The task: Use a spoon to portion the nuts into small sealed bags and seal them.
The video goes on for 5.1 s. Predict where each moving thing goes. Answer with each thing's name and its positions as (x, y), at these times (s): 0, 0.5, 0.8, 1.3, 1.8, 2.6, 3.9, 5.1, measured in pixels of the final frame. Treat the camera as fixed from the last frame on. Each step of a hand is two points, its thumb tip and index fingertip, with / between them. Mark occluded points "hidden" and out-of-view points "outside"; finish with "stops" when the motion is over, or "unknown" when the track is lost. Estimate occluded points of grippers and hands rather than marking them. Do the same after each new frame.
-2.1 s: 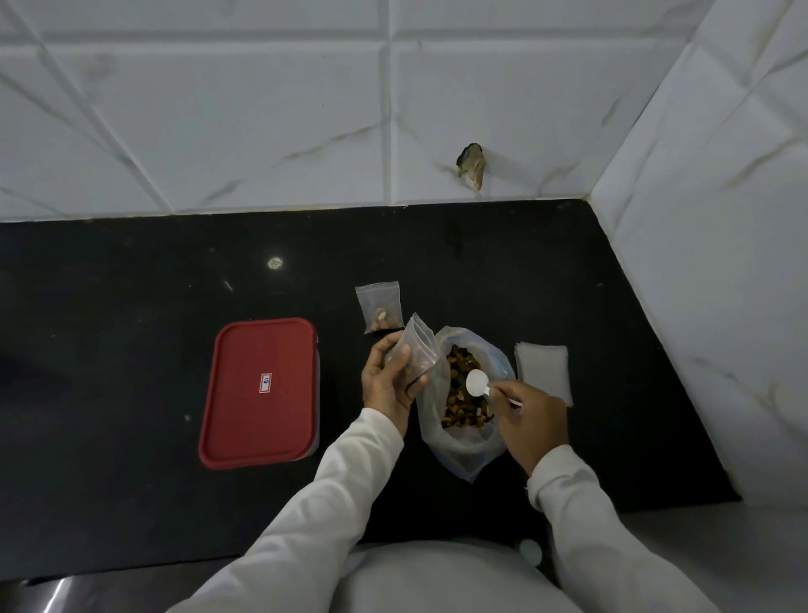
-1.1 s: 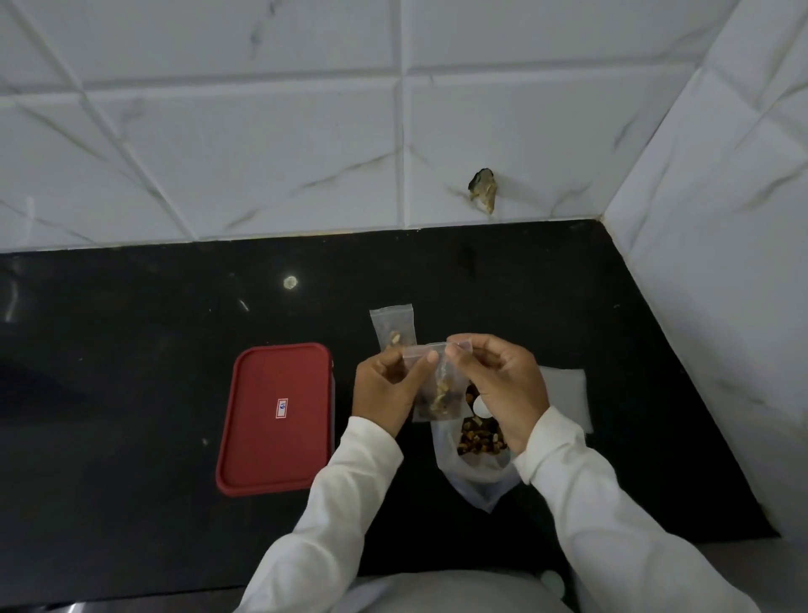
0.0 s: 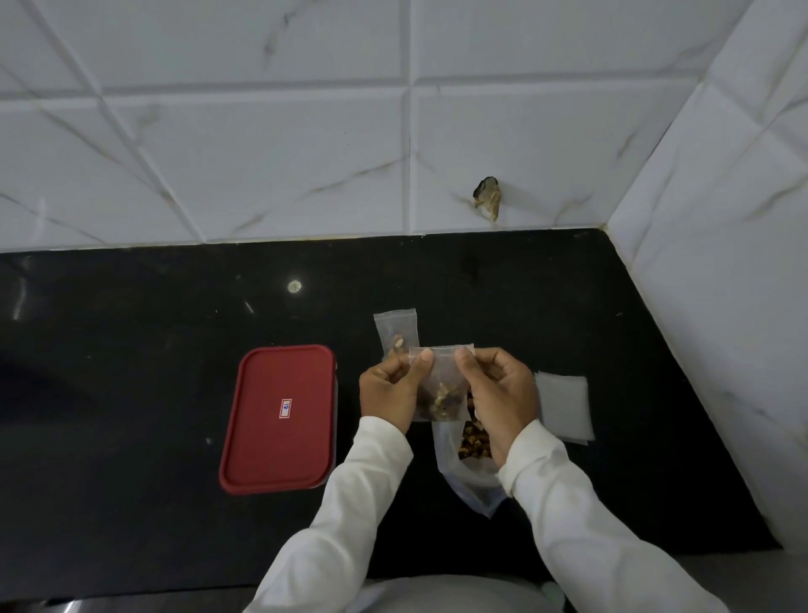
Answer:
small clear zip bag: (442, 383) (440, 394) (432, 383) (413, 340) (406, 345) (402, 334) stops
small clear zip bag: (564, 406) (564, 406) (564, 406) (564, 406) (564, 406) (564, 406) (565, 399) (441, 355)
left hand: (430, 357)/(436, 362) (415, 364)/(430, 367) (418, 363)/(423, 369) (393, 330)/(396, 337) (384, 339)/(389, 340) (515, 331)/(516, 315) (598, 420)/(576, 399) (454, 358)/(455, 356)
right hand: (462, 351)/(460, 354) (457, 374)/(453, 373) (450, 352)/(446, 361) (422, 322)/(424, 323) (420, 328)/(422, 330) (542, 343)/(543, 329) (581, 406)/(580, 399) (463, 361)/(455, 349)

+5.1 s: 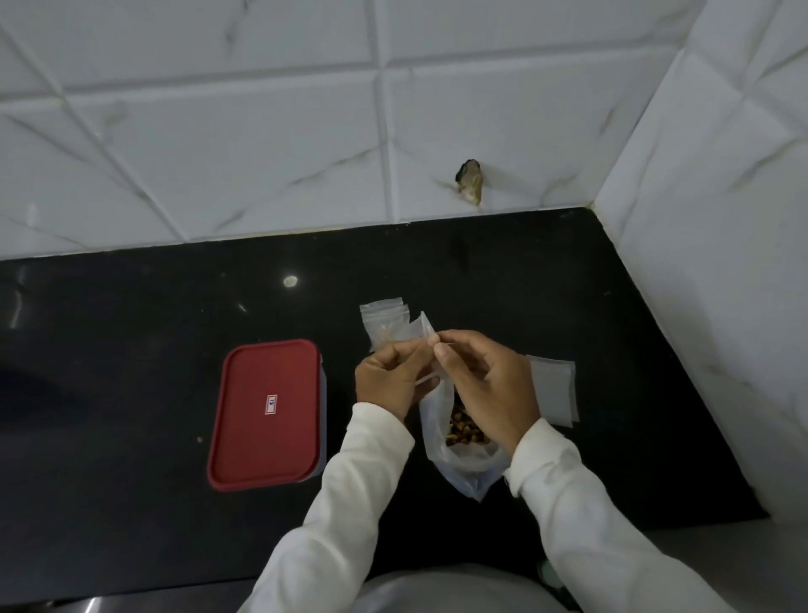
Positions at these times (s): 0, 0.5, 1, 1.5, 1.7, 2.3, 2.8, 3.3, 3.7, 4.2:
small clear zip bag: (420, 344) (409, 350) (416, 347) (414, 345) (415, 338) (400, 349) (397, 356) (396, 355) (399, 375) (406, 400)
left hand: (434, 347)/(435, 344) (408, 347)/(410, 347) (398, 343)/(395, 344) (405, 340)/(395, 321) (406, 317)/(396, 311) (391, 333)/(412, 336) (393, 342)/(408, 348) (395, 343)/(413, 343) (398, 357)/(415, 352) (405, 382)/(424, 373)
right hand: (441, 349)/(434, 338) (416, 349)/(417, 348) (436, 337)/(441, 337) (428, 347)/(437, 323) (425, 338)/(431, 324) (404, 331)/(423, 303) (398, 373)/(398, 372) (401, 361)/(400, 349) (484, 401)/(487, 402) (486, 409)/(484, 402)

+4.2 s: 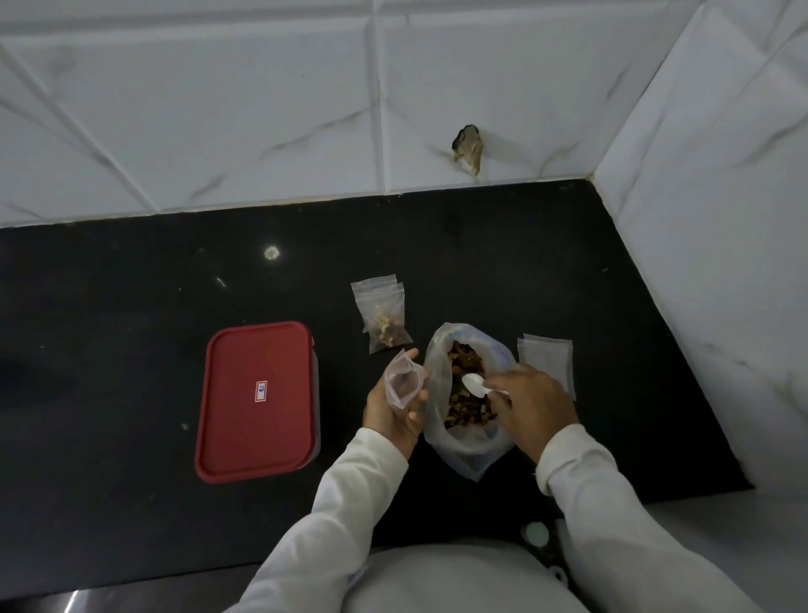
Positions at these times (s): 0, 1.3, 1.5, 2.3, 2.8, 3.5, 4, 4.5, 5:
white plastic measuring spoon: (482, 388) (476, 408) (488, 403) (449, 384) (434, 371) (502, 358) (490, 396) (473, 408) (461, 414)
left hand: (402, 365)/(421, 355) (400, 360)/(422, 355) (397, 356)/(421, 354) (400, 358)/(418, 354) (401, 355)/(419, 351) (403, 345)/(419, 340) (398, 356)/(416, 356) (399, 367)/(421, 368) (394, 366)/(420, 369)
right hand: (485, 390)/(482, 383) (489, 410)/(478, 406) (503, 406)/(491, 400) (465, 378)/(452, 373) (457, 400)/(447, 375) (516, 363)/(512, 352) (495, 394)/(489, 397) (479, 406)/(470, 410) (465, 412)/(453, 414)

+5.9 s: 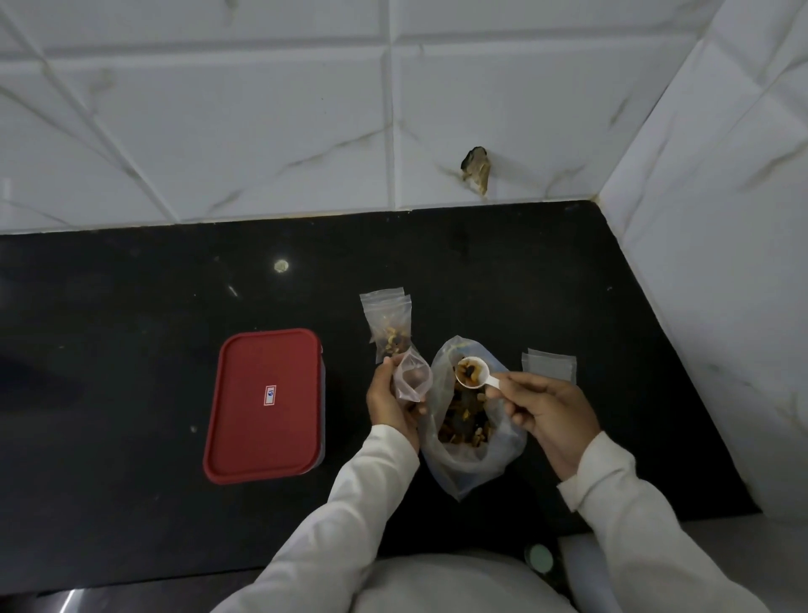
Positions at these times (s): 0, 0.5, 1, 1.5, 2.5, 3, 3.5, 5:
white plastic measuring spoon: (486, 378) (435, 377) (427, 365) (479, 422) (479, 418) (433, 373) (439, 370) (466, 432)
small clear zip bag: (412, 378) (419, 381) (419, 381) (416, 394) (412, 388) (412, 381) (417, 380) (432, 348)
left hand: (393, 360)/(412, 363) (394, 359)/(413, 358) (401, 358)/(419, 359) (395, 372)/(415, 376) (394, 370)/(414, 378) (389, 360)/(412, 362) (395, 361)/(416, 365) (406, 338)/(410, 337)
right hand: (504, 387)/(490, 381) (452, 381)/(444, 374) (461, 393)/(450, 382) (495, 428)/(479, 425) (492, 424)/(479, 420) (458, 387)/(445, 370) (470, 383)/(456, 377) (466, 338)/(462, 335)

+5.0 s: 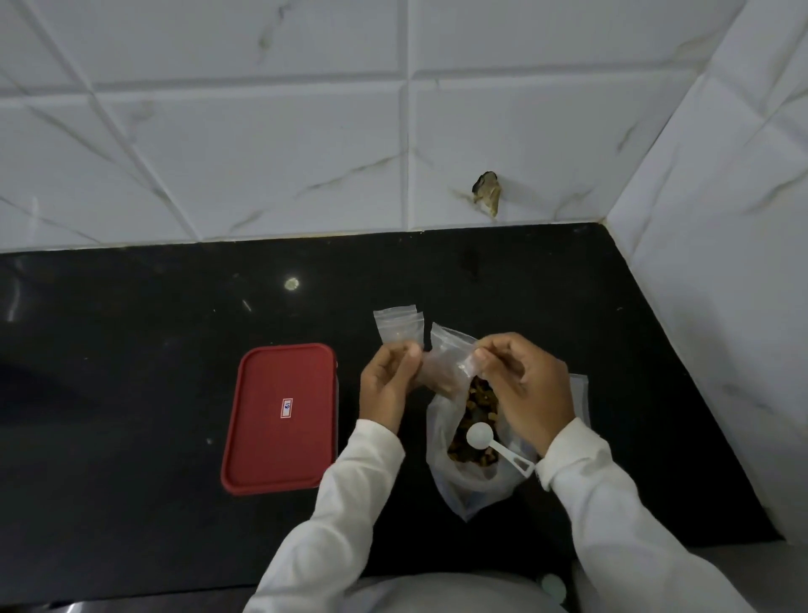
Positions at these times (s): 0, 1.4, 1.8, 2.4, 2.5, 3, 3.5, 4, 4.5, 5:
small clear zip bag: (446, 363) (455, 379) (452, 384) (449, 389) (448, 388) (441, 387) (438, 387) (425, 388) (416, 379) (411, 354)
left hand: (420, 354)/(424, 353) (445, 355)/(449, 356) (452, 361)/(449, 360) (439, 362)/(444, 363) (438, 363)/(442, 365) (411, 356)/(427, 362) (415, 352)/(425, 365) (424, 365)/(426, 365) (399, 357)/(406, 362) (389, 338)/(394, 340)
right hand: (480, 353)/(475, 351) (476, 350)/(470, 356) (471, 355)/(467, 362) (469, 356)/(463, 358) (466, 359)/(462, 361) (475, 357)/(468, 361) (462, 354)/(456, 362) (445, 361)/(442, 367) (432, 354)/(435, 356) (425, 326)/(426, 332)

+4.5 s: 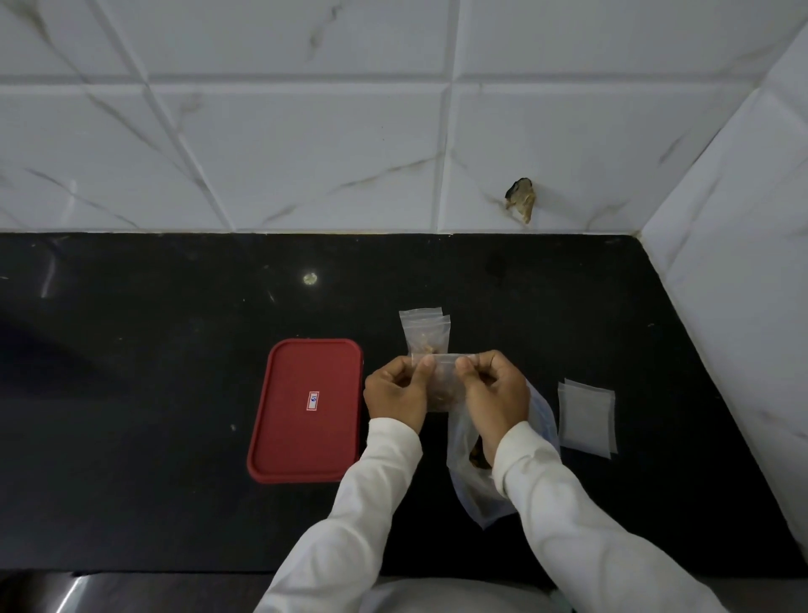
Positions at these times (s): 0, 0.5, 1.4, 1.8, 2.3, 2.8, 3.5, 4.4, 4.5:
small clear zip bag: (443, 382) (437, 356) (442, 359) stops
small clear zip bag: (587, 418) (587, 418) (587, 418) (587, 418) (595, 416) (609, 384) (450, 369) (458, 366) (460, 368)
left hand: (428, 358)/(434, 364) (417, 339)/(421, 341) (434, 340)/(426, 320) (572, 365)/(588, 356) (586, 408)/(575, 384) (580, 375)/(572, 357) (448, 369)/(444, 352) (442, 339)/(445, 334) (435, 340)/(455, 336)
right hand: (461, 358)/(463, 360) (453, 329)/(454, 336) (507, 329)/(501, 324) (632, 374)/(629, 368) (605, 429)/(612, 417) (614, 394)/(623, 381) (467, 397)/(472, 379) (481, 372)/(486, 356) (483, 369)/(487, 353)

